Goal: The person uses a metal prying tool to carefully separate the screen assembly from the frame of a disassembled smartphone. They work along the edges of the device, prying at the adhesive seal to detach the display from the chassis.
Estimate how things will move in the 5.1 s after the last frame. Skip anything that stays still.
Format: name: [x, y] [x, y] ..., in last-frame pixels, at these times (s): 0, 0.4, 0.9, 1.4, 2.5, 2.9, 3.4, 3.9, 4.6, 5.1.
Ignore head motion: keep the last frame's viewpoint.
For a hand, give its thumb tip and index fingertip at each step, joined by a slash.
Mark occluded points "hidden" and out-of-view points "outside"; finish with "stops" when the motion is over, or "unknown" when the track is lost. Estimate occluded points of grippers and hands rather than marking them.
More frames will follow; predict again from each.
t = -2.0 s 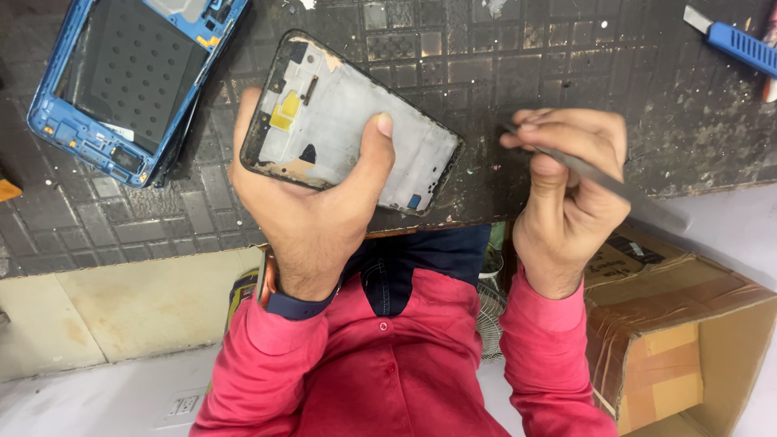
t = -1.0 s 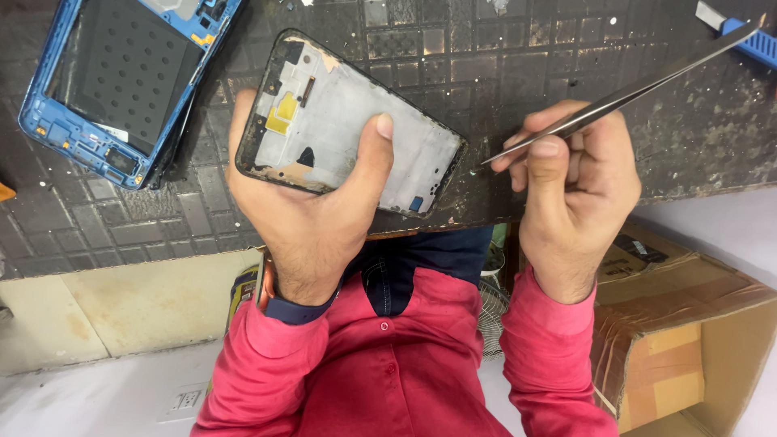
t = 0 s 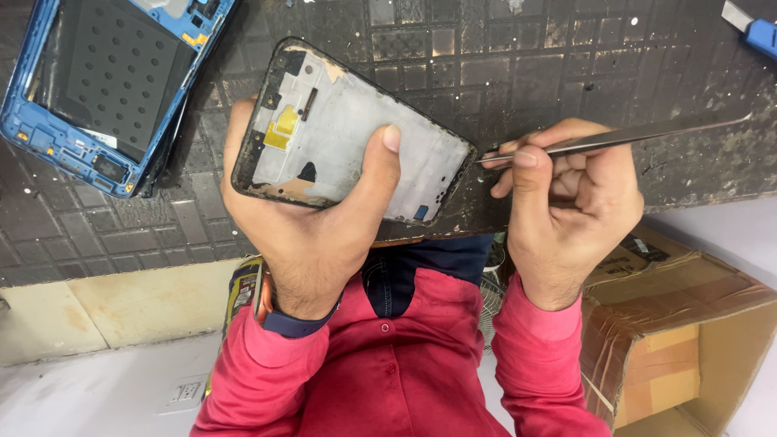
long metal tweezers: [607, 140] [611, 142] [574, 130] [607, 153] [606, 156] [605, 162] [608, 164] [584, 178] [581, 181] [576, 182]
left hand: [390, 134]/[330, 119] [393, 133]/[333, 120] [391, 128]/[323, 117] [391, 131]/[326, 115] [390, 131]/[325, 113] [392, 128]/[322, 113] [394, 132]/[328, 115] [392, 124]/[313, 102] stops
right hand: [532, 138]/[545, 135] [533, 137]/[546, 138] [504, 148]/[505, 154] [521, 146]/[526, 152] [516, 147]/[526, 151] [513, 147]/[520, 153] [520, 149]/[527, 153] [492, 158]/[504, 163] [485, 157]/[494, 166] [481, 161]/[493, 167]

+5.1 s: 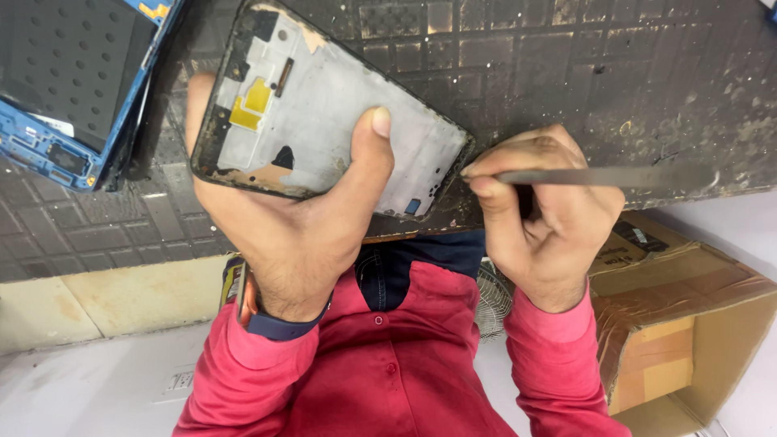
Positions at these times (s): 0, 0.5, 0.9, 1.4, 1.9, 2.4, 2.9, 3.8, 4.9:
grey phone frame with black rim: [329, 117] [327, 118] [336, 107] [388, 81] [385, 76] [392, 69] [393, 69] [393, 70] [400, 75]
long metal tweezers: [585, 177] [602, 174] [635, 183] [626, 190] [620, 186] [585, 242] [607, 233] [581, 261] [601, 168]
left hand: [380, 119]/[287, 83] [377, 122]/[299, 83] [387, 110]/[317, 49] [416, 79]/outside [408, 84]/outside [418, 71]/[347, 3] [417, 68]/[347, 15] [426, 63]/[348, 31] [429, 75]/[360, 22]
right hand: [480, 153]/[493, 159] [491, 140]/[498, 148] [542, 141]/[550, 133] [545, 178]/[547, 170] [524, 172]/[530, 173] [502, 190]/[528, 183] [504, 201]/[526, 193] [488, 199]/[514, 198] [493, 179]/[510, 172]

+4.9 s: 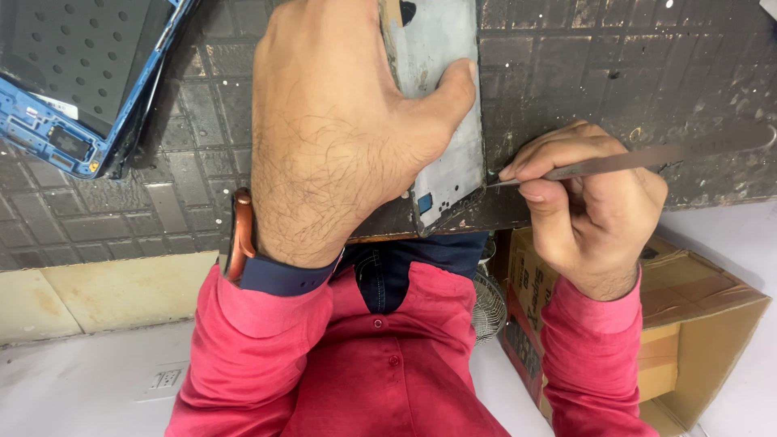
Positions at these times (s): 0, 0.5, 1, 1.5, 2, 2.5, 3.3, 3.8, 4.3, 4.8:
long metal tweezers: [625, 160] [603, 214] [618, 205] [621, 205] [624, 207] [617, 200] [610, 227] [626, 236] [547, 281] [527, 277]
left hand: [459, 60]/[396, 0] [456, 65]/outside [452, 67]/outside [453, 71]/[404, 6] [450, 70]/[399, 10] [451, 70]/[396, 14] [452, 72]/[401, 17] [454, 74]/[405, 10] [453, 62]/outside [450, 68]/outside
right hand: [516, 170]/[530, 165] [501, 180]/[524, 176] [511, 172]/[533, 170] [515, 174]/[537, 173] [516, 174]/[539, 175] [509, 177]/[524, 177] [501, 180]/[522, 178] [521, 195]/[538, 177] [496, 240]/[528, 229] [487, 236]/[515, 233]

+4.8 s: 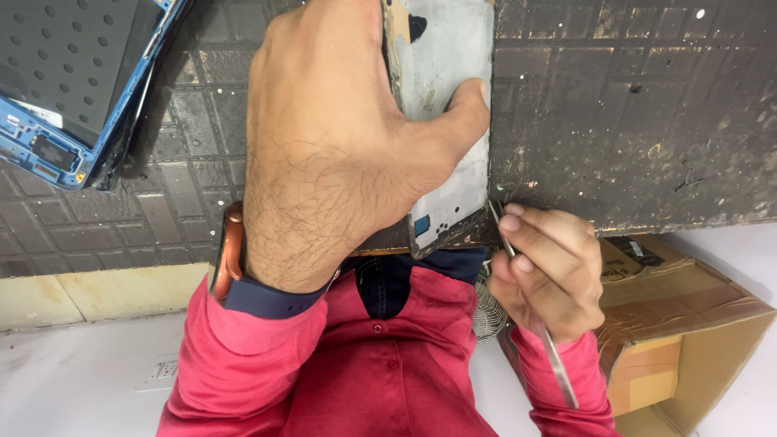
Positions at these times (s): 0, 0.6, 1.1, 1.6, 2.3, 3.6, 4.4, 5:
long metal tweezers: [531, 300] [517, 283] [515, 287] [517, 283] [520, 276] [689, 244] [540, 286] [538, 284]
left hand: [459, 83]/[403, 5] [455, 88]/[410, 9] [458, 87]/[407, 22] [471, 82]/[403, 6] [469, 82]/[397, 8] [479, 83]/outside [480, 80]/outside [479, 82]/outside
right hand: [490, 253]/[520, 254] [488, 219]/[510, 245] [489, 221]/[511, 250] [489, 212]/[510, 242] [480, 195]/[509, 229] [606, 213]/[641, 217] [514, 250]/[546, 256] [500, 250]/[543, 266]

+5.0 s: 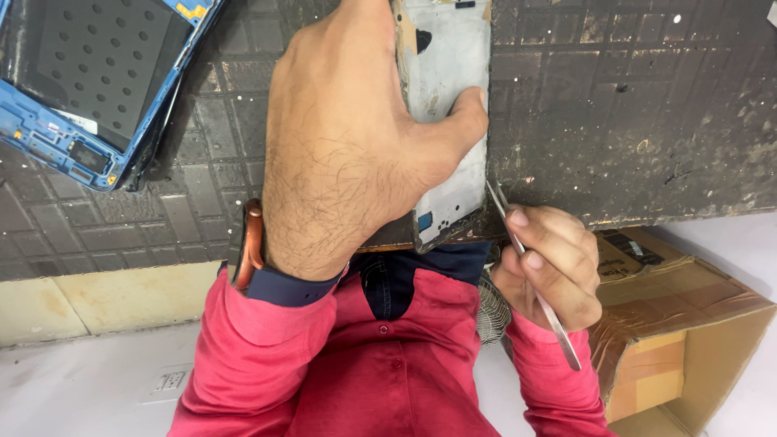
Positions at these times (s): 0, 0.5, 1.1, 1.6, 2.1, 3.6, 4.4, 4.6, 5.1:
long metal tweezers: [534, 274] [520, 259] [522, 263] [532, 270] [517, 261] [523, 269] [516, 271] [516, 270] [505, 265]
left hand: [471, 87]/[406, 14] [471, 82]/[408, 11] [470, 87]/[402, 7] [475, 87]/[405, 18] [475, 90]/outside [474, 98]/[405, 5] [472, 100]/outside [472, 100]/outside [471, 105]/[405, 7]
right hand: [498, 244]/[538, 256] [490, 226]/[521, 241] [493, 238]/[525, 248] [497, 236]/[540, 254] [495, 227]/[524, 241] [492, 232]/[521, 249] [489, 233]/[511, 248] [489, 232]/[513, 247] [489, 209]/[507, 235]

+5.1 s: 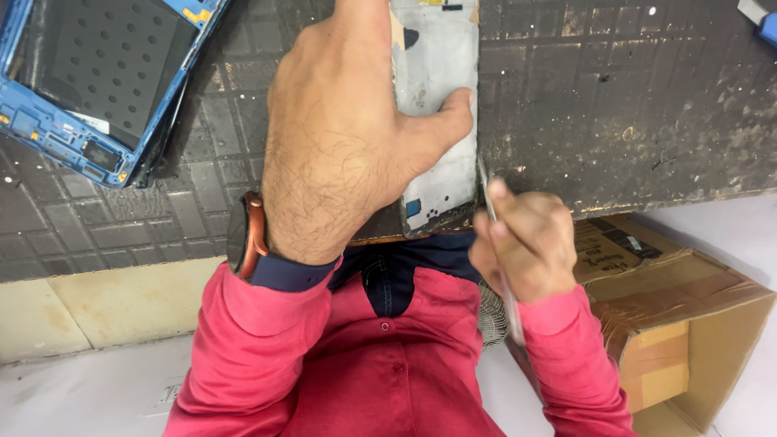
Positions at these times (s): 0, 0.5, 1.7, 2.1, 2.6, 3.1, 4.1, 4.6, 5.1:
grey phone frame with black rim: [435, 83] [438, 95] [438, 94] [436, 90] [433, 88] [434, 91] [426, 98] [431, 96] [433, 95]
long metal tweezers: [500, 251] [511, 251] [506, 255] [508, 251] [509, 249] [578, 224] [658, 178] [626, 223] [565, 236]
left hand: [460, 95]/[393, 2] [461, 98]/outside [462, 94]/outside [463, 94]/outside [461, 93]/outside [460, 91]/outside [461, 96]/outside [461, 99]/outside [458, 93]/outside
right hand: [482, 199]/[500, 221] [484, 209]/[506, 226] [480, 202]/[505, 223] [481, 200]/[508, 222] [482, 197]/[512, 217] [509, 169]/[545, 176] [589, 167]/[580, 161] [544, 192]/[585, 175] [497, 181]/[530, 188]

